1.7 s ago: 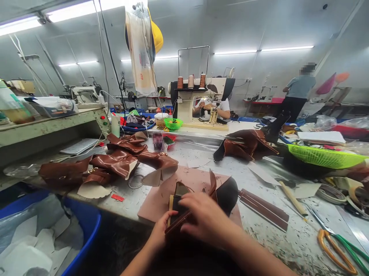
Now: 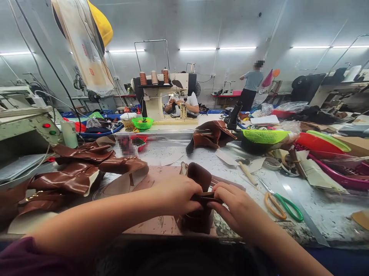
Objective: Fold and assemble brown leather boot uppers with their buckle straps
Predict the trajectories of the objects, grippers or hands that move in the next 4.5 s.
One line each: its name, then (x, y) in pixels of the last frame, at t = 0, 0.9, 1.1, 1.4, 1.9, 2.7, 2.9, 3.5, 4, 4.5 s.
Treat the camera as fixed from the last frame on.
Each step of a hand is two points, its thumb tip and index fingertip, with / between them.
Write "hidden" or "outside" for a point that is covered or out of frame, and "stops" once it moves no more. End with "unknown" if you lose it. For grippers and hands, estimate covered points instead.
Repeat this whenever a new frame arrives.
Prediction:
brown leather boot upper with black lining: (197, 204) (189, 208) (189, 206) (190, 206) (195, 209) (215, 220) (216, 225) (206, 226) (206, 225) (200, 222)
left hand: (199, 207)/(195, 203) (184, 194)/(183, 195) (185, 195)/(181, 192) (190, 189)/(185, 192) (196, 192)/(187, 195) (216, 209)/(216, 197) (214, 215)/(209, 207) (214, 212)/(212, 207) (213, 210)/(206, 206) (203, 211)/(197, 205)
right hand: (213, 200)/(216, 207) (201, 207)/(187, 198) (197, 197)/(188, 194) (195, 198)/(201, 194) (194, 191)/(206, 189) (240, 219)/(252, 218) (241, 225)/(252, 229) (240, 223)/(237, 222) (230, 217)/(232, 213) (225, 214)/(229, 216)

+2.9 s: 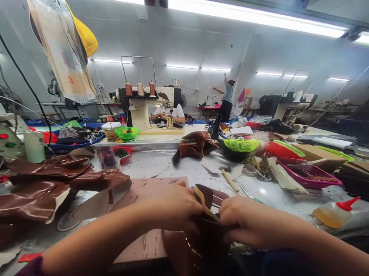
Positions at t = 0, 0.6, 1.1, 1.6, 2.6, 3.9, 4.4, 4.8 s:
brown leather boot upper with black lining: (201, 242) (191, 244) (190, 243) (185, 241) (181, 225) (178, 218) (177, 196) (198, 179)
left hand: (199, 231)/(194, 223) (199, 228)/(196, 222) (198, 225)/(191, 222) (188, 228)/(182, 221) unknown
right hand: (225, 239)/(235, 242) (224, 236)/(220, 235) (214, 231)/(215, 226) (210, 228)/(213, 230) (202, 213)/(205, 215) (203, 207)/(207, 219) (168, 271)/(167, 256) (205, 185)/(204, 185)

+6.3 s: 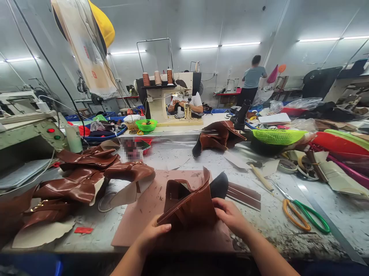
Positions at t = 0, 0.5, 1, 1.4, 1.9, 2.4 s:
left hand: (169, 224)/(174, 214) (165, 210)/(171, 209) (171, 212)/(176, 208) (172, 214)/(176, 210) (170, 213)/(173, 209) (164, 209)/(170, 206)
right hand: (214, 206)/(211, 204) (202, 205)/(202, 207) (203, 216)/(200, 207) (202, 212)/(204, 211) (209, 205)/(207, 205) (199, 203)/(199, 206)

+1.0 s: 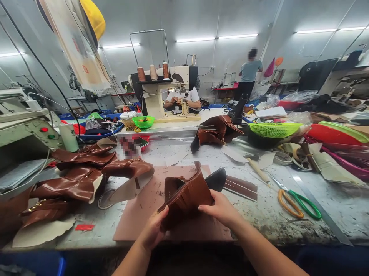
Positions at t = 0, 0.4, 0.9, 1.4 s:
left hand: (170, 205)/(175, 201) (171, 207)/(176, 203) (169, 206)/(173, 203) (163, 203)/(169, 200)
right hand: (202, 208)/(198, 200) (200, 204)/(203, 204) (207, 197)/(205, 197) (197, 196)/(197, 199)

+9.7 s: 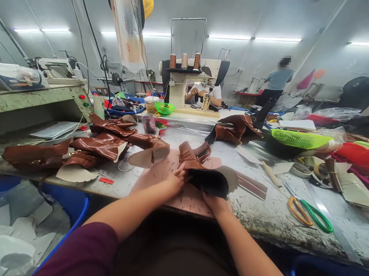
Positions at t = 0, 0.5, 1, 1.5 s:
brown leather boot upper with black lining: (203, 170) (205, 170) (201, 168) (195, 169)
left hand: (186, 187)/(191, 181) (195, 190)/(199, 184) (202, 207)/(204, 188) (192, 219)/(194, 192)
right hand: (202, 186)/(203, 173) (214, 186)/(214, 179) (222, 183)/(221, 180) (215, 188)/(215, 190)

